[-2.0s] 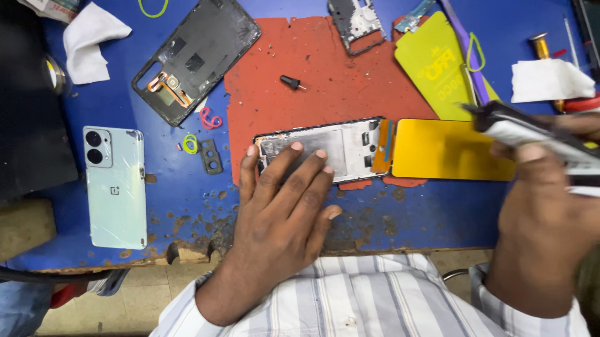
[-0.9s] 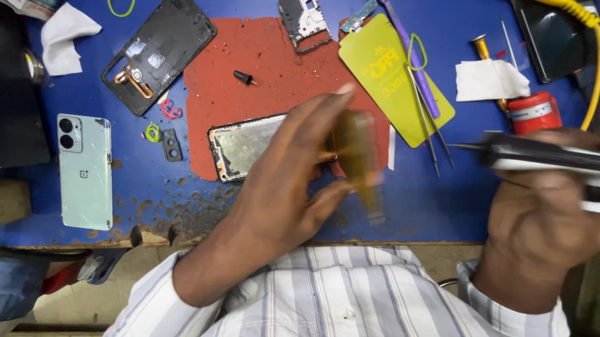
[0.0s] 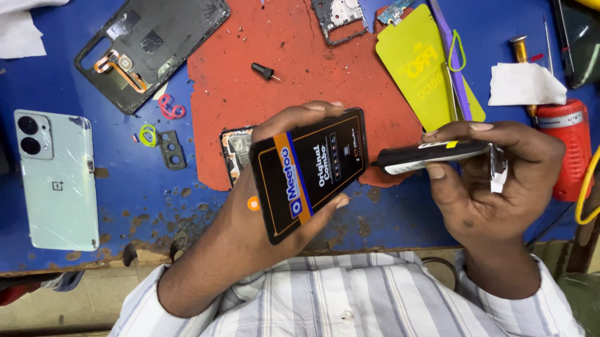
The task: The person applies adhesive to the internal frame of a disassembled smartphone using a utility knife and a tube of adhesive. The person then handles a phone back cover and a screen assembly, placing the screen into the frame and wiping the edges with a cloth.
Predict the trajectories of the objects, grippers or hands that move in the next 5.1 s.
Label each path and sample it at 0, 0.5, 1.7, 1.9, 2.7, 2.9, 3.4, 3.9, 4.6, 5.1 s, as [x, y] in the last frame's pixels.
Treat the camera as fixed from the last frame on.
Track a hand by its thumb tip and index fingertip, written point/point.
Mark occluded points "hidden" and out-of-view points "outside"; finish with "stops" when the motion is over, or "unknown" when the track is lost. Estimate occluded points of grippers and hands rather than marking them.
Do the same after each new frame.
phone screen assembly with printed film: [309, 171] [311, 177] [313, 180] [313, 180] [316, 182] stops
black and white adhesive tube: [436, 155] [439, 154] [443, 148] [444, 147] [444, 142] [443, 140] [443, 139] [442, 136] [446, 127] [447, 124]
left hand: [345, 199]/[313, 119] [342, 204]/[314, 122] [344, 204]/[319, 127] [347, 201]/[316, 128] [347, 204]/[319, 130] [347, 204]/[319, 130] [350, 203]/[323, 127] [349, 205]/[322, 131] [347, 205]/[324, 126] [348, 206]/[325, 127]
right hand: [431, 163]/[488, 139] [435, 160]/[492, 138] [438, 153]/[497, 130] [438, 155]/[498, 132] [440, 149]/[500, 128] [440, 147]/[501, 126] [440, 143]/[499, 123] [443, 142]/[500, 119] [444, 139]/[503, 118] [443, 133]/[507, 113]

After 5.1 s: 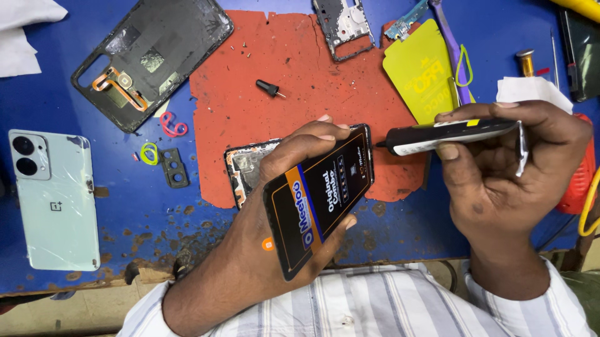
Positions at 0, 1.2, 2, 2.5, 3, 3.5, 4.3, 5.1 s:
phone screen assembly with printed film: [319, 196] [320, 196] [320, 196] [320, 196] [320, 190] [323, 178] [306, 164] [304, 160]
black and white adhesive tube: [452, 135] [454, 129] [456, 119] [455, 118] [487, 74] [471, 51] stops
left hand: [352, 218]/[330, 142] [352, 220]/[330, 142] [353, 217]/[326, 146] [351, 218]/[329, 141] [352, 213]/[325, 142] [351, 207]/[333, 125] [280, 215]/[243, 137] [269, 203]/[249, 132]
right hand: [446, 142]/[511, 123] [446, 138]/[511, 118] [448, 133]/[512, 111] [447, 131]/[511, 109] [489, 101]/[568, 56] [369, 200]/[382, 135] [360, 182]/[373, 106] [360, 186]/[363, 118]

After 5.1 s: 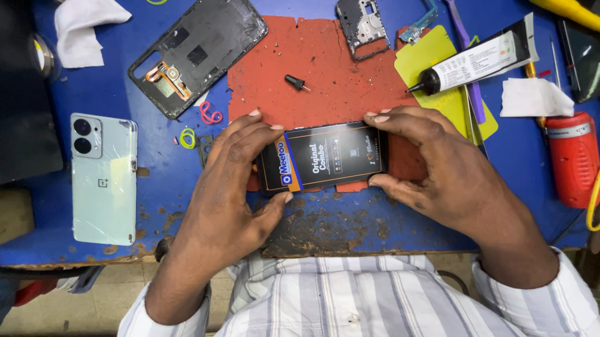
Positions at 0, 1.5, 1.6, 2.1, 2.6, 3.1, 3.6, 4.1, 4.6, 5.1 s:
phone screen assembly with printed film: [322, 157] [341, 165] [343, 167] [345, 168] [339, 148] [327, 167] [335, 161] [348, 152] [352, 156] [337, 160]
left hand: [287, 197]/[274, 128] [293, 183]/[279, 123] [300, 181]/[272, 119] [303, 176]/[297, 156] [294, 147]/[291, 110] [302, 152]/[299, 120] [314, 143]/[313, 111] [337, 148]/[332, 101] [345, 154]/[332, 99] [326, 153]/[324, 112]
right hand: [372, 185]/[377, 120] [372, 174]/[383, 122] [375, 174]/[381, 133] [385, 169]/[387, 148] [384, 165]/[394, 138] [356, 195]/[361, 143] [365, 189]/[383, 128] [365, 180]/[377, 119] [369, 183]/[372, 131] [361, 191]/[371, 140]

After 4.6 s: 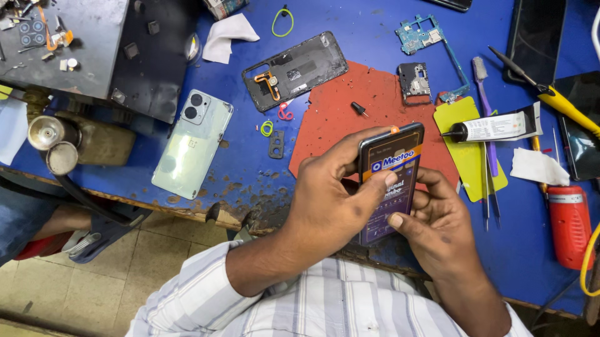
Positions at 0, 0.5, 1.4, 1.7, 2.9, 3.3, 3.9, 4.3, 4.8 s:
phone screen assembly with printed film: [389, 185] [376, 186] [355, 196] [359, 189] [325, 182] [327, 172] [337, 185] [330, 169] [300, 150]
small white cloth wad: hidden hidden hidden hidden hidden hidden [310, 147] [361, 150] [412, 169]
left hand: [391, 175]/[390, 133] [375, 172]/[377, 144] [350, 196]/[351, 165] [352, 195]/[349, 160] [320, 190]/[324, 155] [325, 179]/[325, 146] [351, 187]/[349, 162] [339, 176]/[332, 142] [274, 157]/[256, 104]
right hand: [395, 216]/[405, 173] [388, 220]/[404, 179] [379, 225]/[394, 186] [393, 219]/[398, 195] unknown

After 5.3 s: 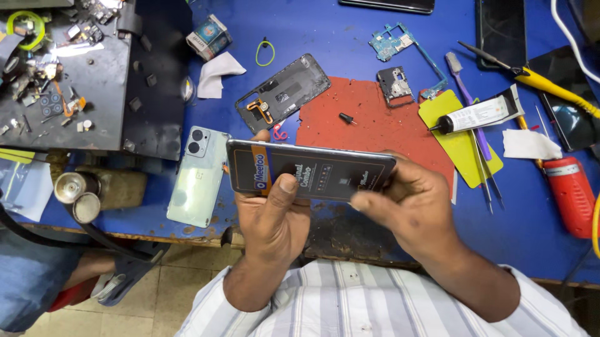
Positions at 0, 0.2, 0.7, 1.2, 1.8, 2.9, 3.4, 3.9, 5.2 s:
phone screen assembly with printed film: [311, 172] [327, 179] [350, 195] [345, 200] [340, 205] [341, 202] [315, 190] [269, 149] [370, 208]
phone internal frame: [313, 151] [327, 166] [351, 183] [345, 187] [339, 192] [340, 193] [303, 162] hidden [370, 202]
small white cloth wad: [402, 166] [403, 166] [406, 165] [313, 195] [354, 190] [397, 179] [354, 177] [352, 174] hidden
left hand: [288, 183]/[265, 142] [293, 200]/[276, 138] [363, 204]/[374, 164] [359, 215]/[362, 213] [360, 217]/[365, 199] [358, 211]/[364, 182] [334, 185]/[326, 162] [247, 131]/[245, 107] [375, 213]/[384, 153]
right hand: [362, 203]/[360, 175] [371, 187]/[375, 170] [397, 178]/[397, 155] [346, 204]/[333, 184] [363, 200]/[358, 178] [406, 185]/[417, 169] [358, 187]/[366, 178] [354, 187]/[360, 181] [385, 223]/[387, 184]

